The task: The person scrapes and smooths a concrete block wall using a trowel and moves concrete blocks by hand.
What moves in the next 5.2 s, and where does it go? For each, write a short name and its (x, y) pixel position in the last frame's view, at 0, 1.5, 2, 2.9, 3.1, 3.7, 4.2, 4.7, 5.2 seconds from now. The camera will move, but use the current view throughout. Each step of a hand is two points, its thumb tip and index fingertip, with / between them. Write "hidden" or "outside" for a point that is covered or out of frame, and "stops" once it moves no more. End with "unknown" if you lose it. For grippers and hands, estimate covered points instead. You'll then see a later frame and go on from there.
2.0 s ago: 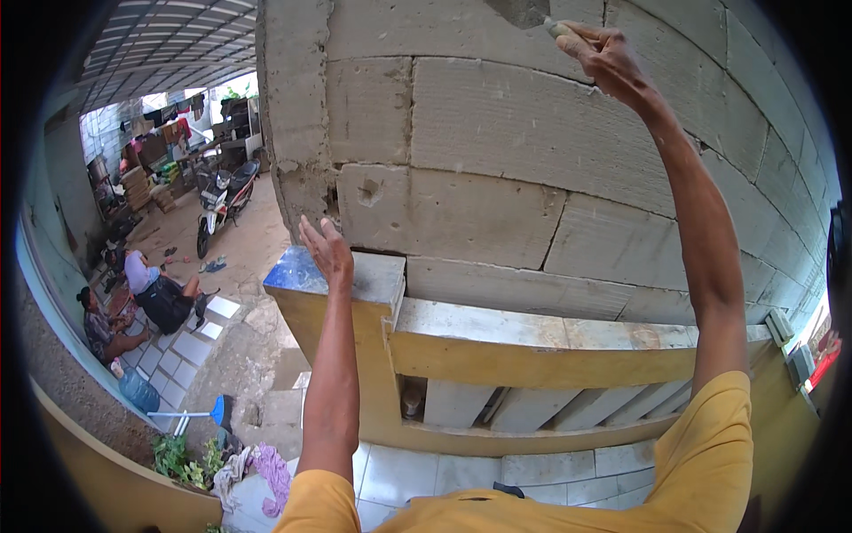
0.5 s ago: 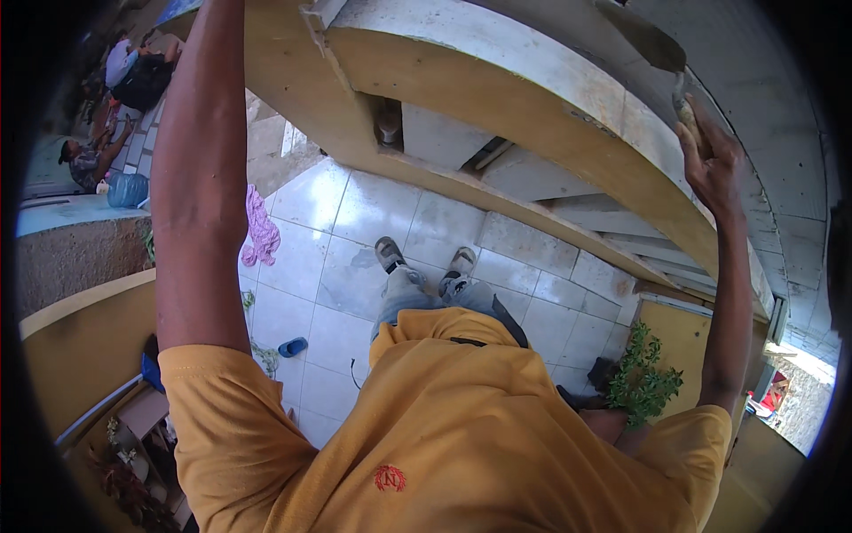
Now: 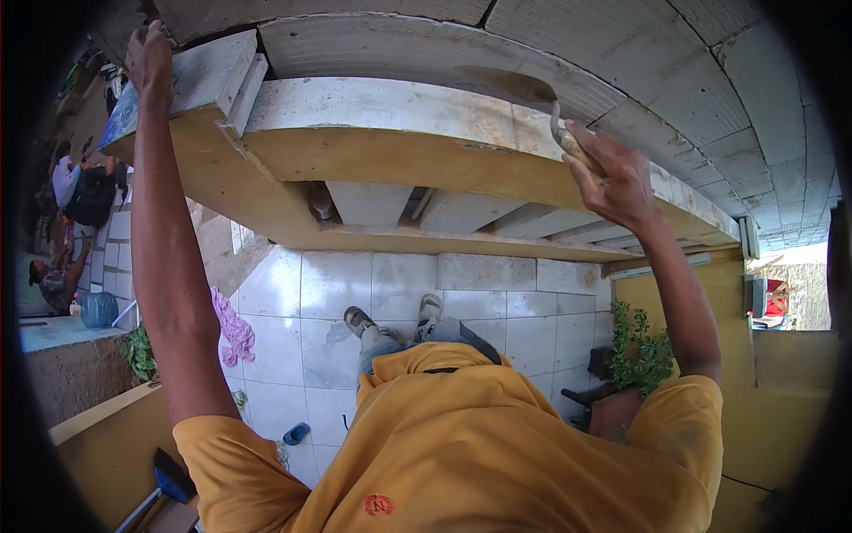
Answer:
metal trowel with wooden handle: (549, 107) outside hidden hidden hidden hidden hidden hidden hidden
left hand: (157, 15)/(139, 26) (155, 25)/(146, 24) (165, 24)/(149, 25) (178, 32)/(154, 25) stops
right hand: (574, 162)/(566, 125) outside unknown

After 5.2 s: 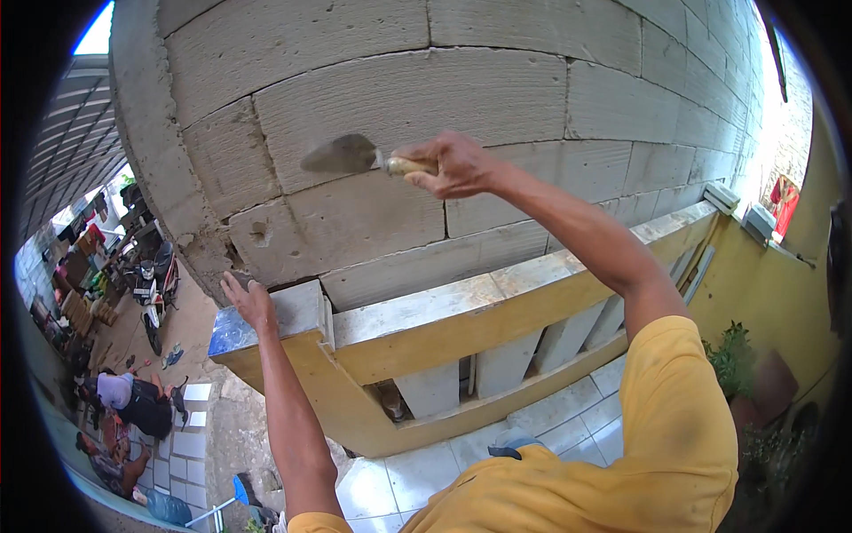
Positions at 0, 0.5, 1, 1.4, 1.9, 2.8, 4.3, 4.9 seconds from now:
metal trowel with wooden handle: (366, 159) (488, 160) (570, 43) (600, 28) outside (585, 20) outside (486, 149)
left hand: (249, 279)/(224, 267) (244, 280)/(220, 270) (280, 174)/(250, 151) (346, 101)/(320, 72) (349, 101)/(324, 71) (353, 101)/(327, 72) (364, 103)/(327, 76) (342, 115)/(313, 86)
right hand: (411, 167)/(395, 148) (519, 199)/(521, 183) (593, 69)/(591, 88) (610, 46)/(607, 68) outside/(593, 14) (603, 35)/(603, 61) (398, 4)/(417, 21) (519, 174)/(527, 170)

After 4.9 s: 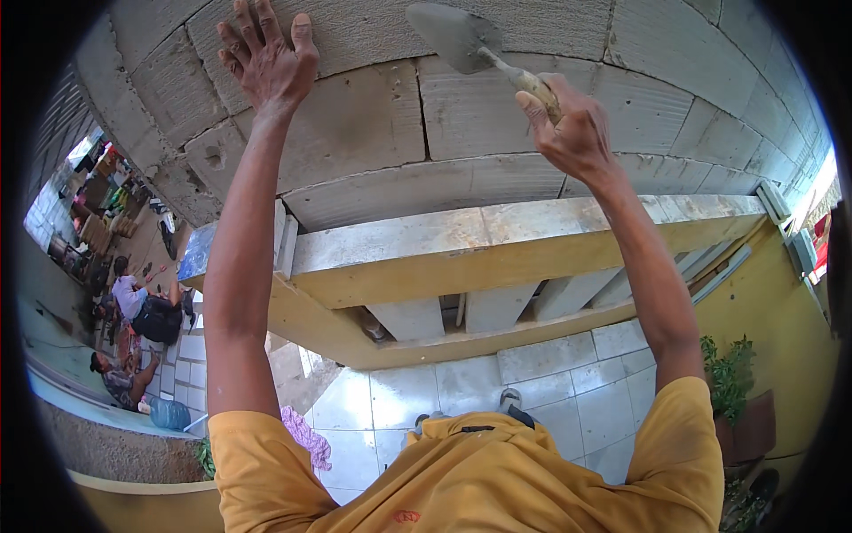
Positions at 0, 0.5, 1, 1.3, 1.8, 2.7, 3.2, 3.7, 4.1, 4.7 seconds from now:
metal trowel with wooden handle: (479, 53) (475, 146) (604, 192) (660, 280) (675, 183) (682, 179) (669, 171) (656, 165) (646, 174) (648, 167)
left hand: (294, 19)/outside (286, 22)/outside (268, 46)/(243, 39) (222, 148)/(208, 138) outside unknown
right hand: (522, 92)/(538, 90) (528, 153)/(515, 132) (628, 229)/(628, 207) (649, 309)/(654, 306) (671, 203)/(662, 209) (679, 183)/(666, 189) (658, 177)/(643, 184) (650, 182)/(635, 186) (635, 183)/(620, 188) (642, 178)/(626, 183)

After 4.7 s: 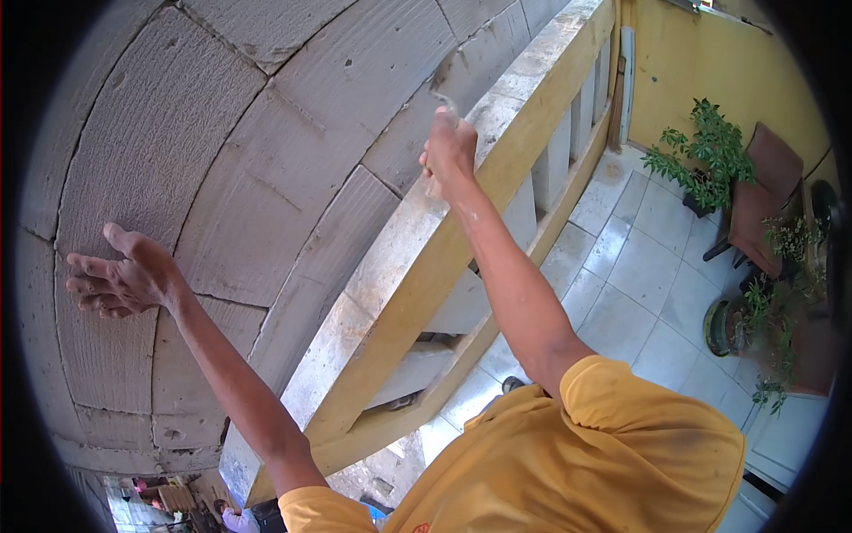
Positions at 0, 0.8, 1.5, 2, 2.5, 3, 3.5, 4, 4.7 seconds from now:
metal trowel with wooden handle: (442, 87) (383, 155) (290, 172) (278, 133) (258, 190) (309, 192) (315, 234) (372, 203) (679, 266)
right hand: (448, 104)/(439, 125) (381, 183)/(381, 198) (322, 198)/(340, 200) (304, 173)/(324, 176) (291, 219)/(307, 211) (323, 236)/(340, 231) (316, 279)/(330, 281) (380, 231)/(391, 246) (686, 280)/(687, 289)

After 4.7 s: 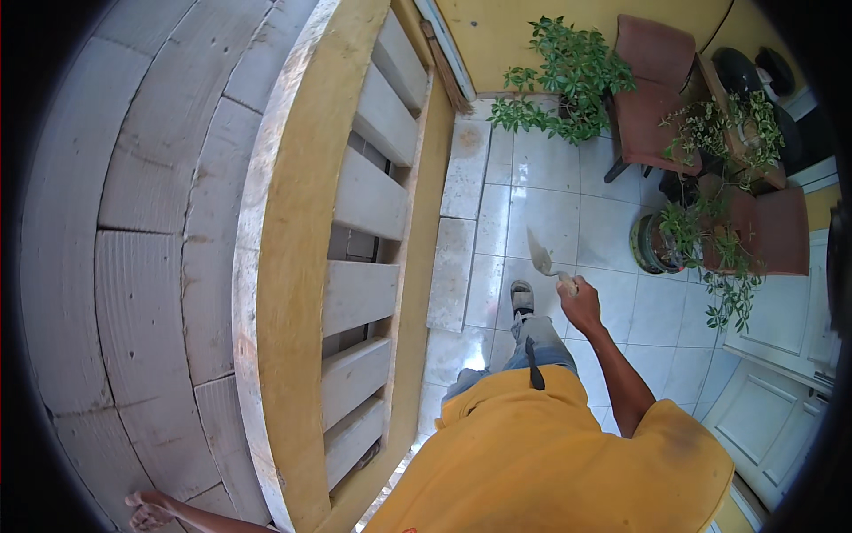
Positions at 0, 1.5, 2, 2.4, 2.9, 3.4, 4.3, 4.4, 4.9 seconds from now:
metal trowel with wooden handle: (547, 264) (466, 27) outside outside outside outside outside outside (442, 233)
large pale concrete block: outside outside outside outside outside outside outside outside (463, 91)
left hand: (126, 496)/(131, 521) (266, 94)/(275, 96) (256, 94)/(271, 98) (252, 96)/(265, 101) outside outside outside outside (472, 232)/(476, 245)
right hand: (559, 280)/(567, 282) (483, 34)/(489, 46) outside outside outside outside outside outside (480, 87)/(482, 98)

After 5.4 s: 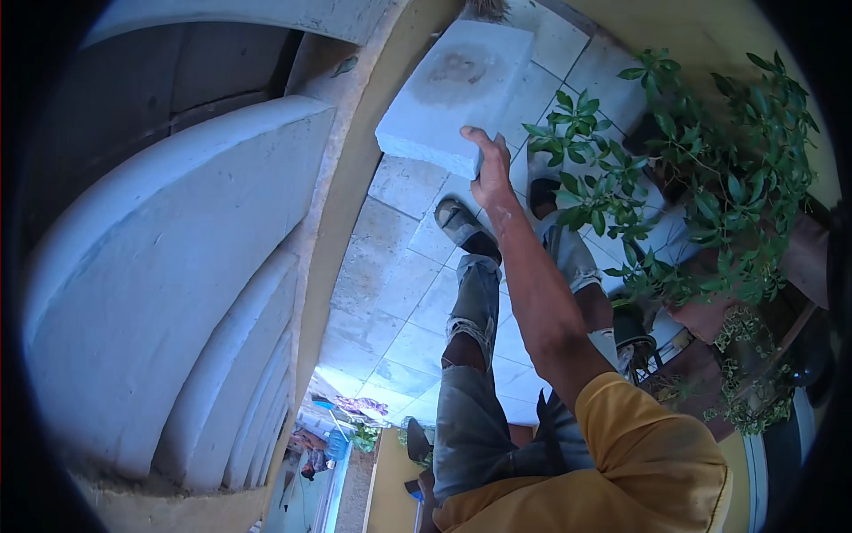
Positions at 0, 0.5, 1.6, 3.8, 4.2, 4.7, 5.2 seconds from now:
metal trowel with wooden handle: (419, 446) (426, 427) (362, 315) (415, 430) (339, 431) hidden hidden
left hand: (440, 454)/(438, 458) (407, 327)/(398, 329) (414, 338)/(394, 332) (440, 437)/(444, 447) (383, 442)/(405, 436) unknown
right hand: (468, 128)/(475, 122) (449, 161)/(461, 143) unknown

